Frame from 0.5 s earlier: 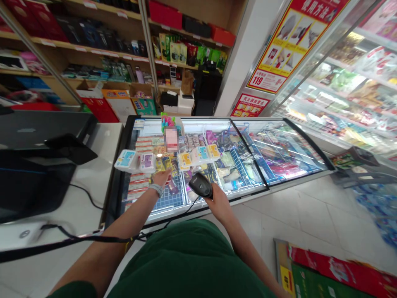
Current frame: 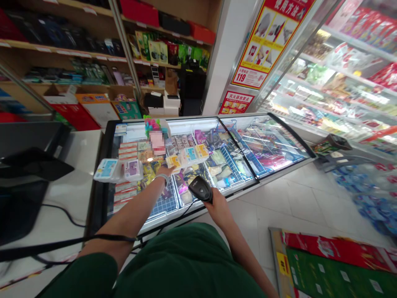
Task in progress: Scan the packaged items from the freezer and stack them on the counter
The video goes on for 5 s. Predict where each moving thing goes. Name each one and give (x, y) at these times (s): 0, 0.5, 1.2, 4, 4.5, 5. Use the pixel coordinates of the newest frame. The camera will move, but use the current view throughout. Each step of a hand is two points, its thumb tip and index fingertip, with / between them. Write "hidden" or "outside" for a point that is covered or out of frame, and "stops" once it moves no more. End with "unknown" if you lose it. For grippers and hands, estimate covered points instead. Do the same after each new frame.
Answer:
black handheld barcode scanner: (200, 189) (193, 187) (176, 187) (190, 189) (196, 189) (183, 187)
clear packet with yellow label: (174, 162) (164, 169) (151, 178) (123, 169) stops
clear packet with yellow label: hidden (172, 162) (172, 162) (172, 162) (167, 168) (161, 174)
left hand: (174, 162)/(172, 164) (160, 172)/(158, 176) (144, 183)/(142, 185) unknown
right hand: (208, 200)/(206, 195) (200, 197)/(199, 191) (185, 196)/(183, 190) (198, 199)/(197, 193) (203, 199)/(202, 194) (191, 197)/(191, 192)

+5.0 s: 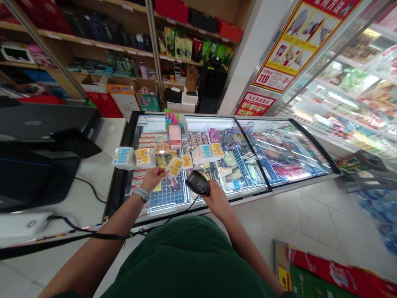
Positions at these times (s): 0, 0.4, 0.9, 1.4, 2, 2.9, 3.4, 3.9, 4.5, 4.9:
black handheld barcode scanner: (197, 182) (189, 183) (192, 183) (193, 184) (210, 188) (212, 190) (208, 187) (180, 182) (183, 184) (190, 183)
clear packet with yellow label: (176, 166) (167, 169) (144, 157) (144, 156) (144, 156) (144, 156) (144, 156) (144, 156) hidden hidden
clear packet with yellow label: (187, 161) (187, 161) (187, 161) (187, 161) (187, 161) (186, 159) (181, 163) (164, 165) (140, 156) (141, 156)
left hand: (170, 172)/(167, 173) (159, 176)/(157, 176) (142, 164)/(140, 168) (142, 165)/(141, 170) (190, 167)/(177, 165) (193, 164)/(180, 159) (182, 170)/(175, 162) (166, 174)/(155, 165) (148, 164)/(133, 160) (148, 162)/(129, 154)
right hand: (204, 193)/(205, 188) (197, 192)/(196, 187) (198, 193)/(199, 187) (200, 194)/(200, 189) (215, 199)/(216, 194) (217, 203)/(218, 198) (214, 198)/(214, 194) (189, 193)/(187, 185) (193, 193)/(191, 188) (199, 194)/(197, 188)

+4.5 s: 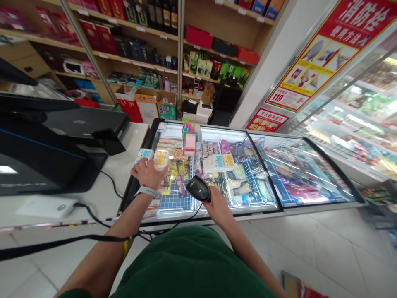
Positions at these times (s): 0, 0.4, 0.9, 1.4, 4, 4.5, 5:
black handheld barcode scanner: (198, 189) (204, 189) (220, 193) (235, 201) (232, 199) (231, 198) (218, 192)
clear packet with blue label: (218, 161) (218, 161) (218, 161) (218, 161) (178, 165) stops
clear packet with purple label: hidden hidden hidden hidden (224, 163) (210, 169) (194, 176)
left hand: (167, 166)/(155, 162) (167, 165)/(153, 156) (203, 168)/(197, 168) (218, 167)/(213, 169) unknown
right hand: (206, 199)/(204, 193) (211, 201)/(211, 195) (225, 206)/(226, 200) (237, 214)/(239, 208) (234, 212)/(236, 208) (233, 210)/(235, 207) (222, 204)/(224, 200)

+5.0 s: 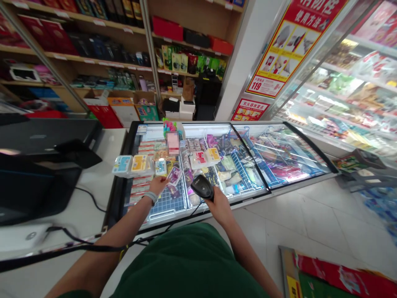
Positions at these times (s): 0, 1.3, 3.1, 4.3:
clear packet with purple label: (175, 175) (181, 177) (164, 169) (161, 168)
left hand: (171, 179)/(168, 183) (181, 181)/(175, 180) (162, 172)/(162, 179) (187, 169)/(180, 169)

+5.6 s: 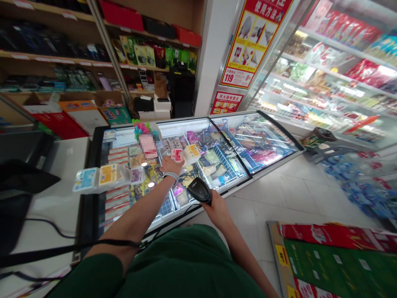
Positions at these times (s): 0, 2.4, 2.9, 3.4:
black handheld barcode scanner: (199, 190) (188, 185) (197, 187) (190, 187)
clear packet with red label: (177, 155) (136, 173) stops
clear packet with yellow label: hidden (178, 157) (174, 160) (169, 163)
left hand: (184, 161)/(171, 157) (160, 176)/(154, 179) unknown
right hand: (205, 201)/(205, 196) (193, 195)/(195, 191) (201, 198)/(203, 193) (195, 198)/(196, 193)

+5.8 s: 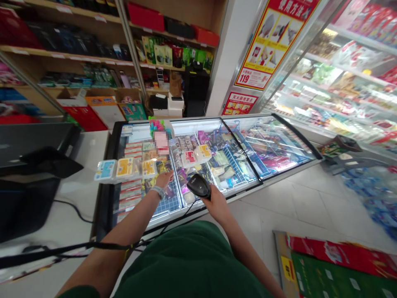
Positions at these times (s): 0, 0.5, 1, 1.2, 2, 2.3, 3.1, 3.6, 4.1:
black handheld barcode scanner: (198, 185) (211, 189) (201, 186) (195, 186) (184, 187) (185, 187) (190, 188) (198, 188) (210, 192)
clear packet with red label: (189, 156) (191, 156) (177, 162) (168, 166) (155, 174) (157, 174) (148, 169) stops
right hand: (203, 196)/(205, 191) (214, 200)/(216, 196) (206, 197)/(207, 193) (200, 196)/(201, 192) (191, 197)/(192, 192) (192, 197)/(192, 192) (196, 199)/(197, 194) (203, 199)/(204, 194) (214, 203)/(216, 198)

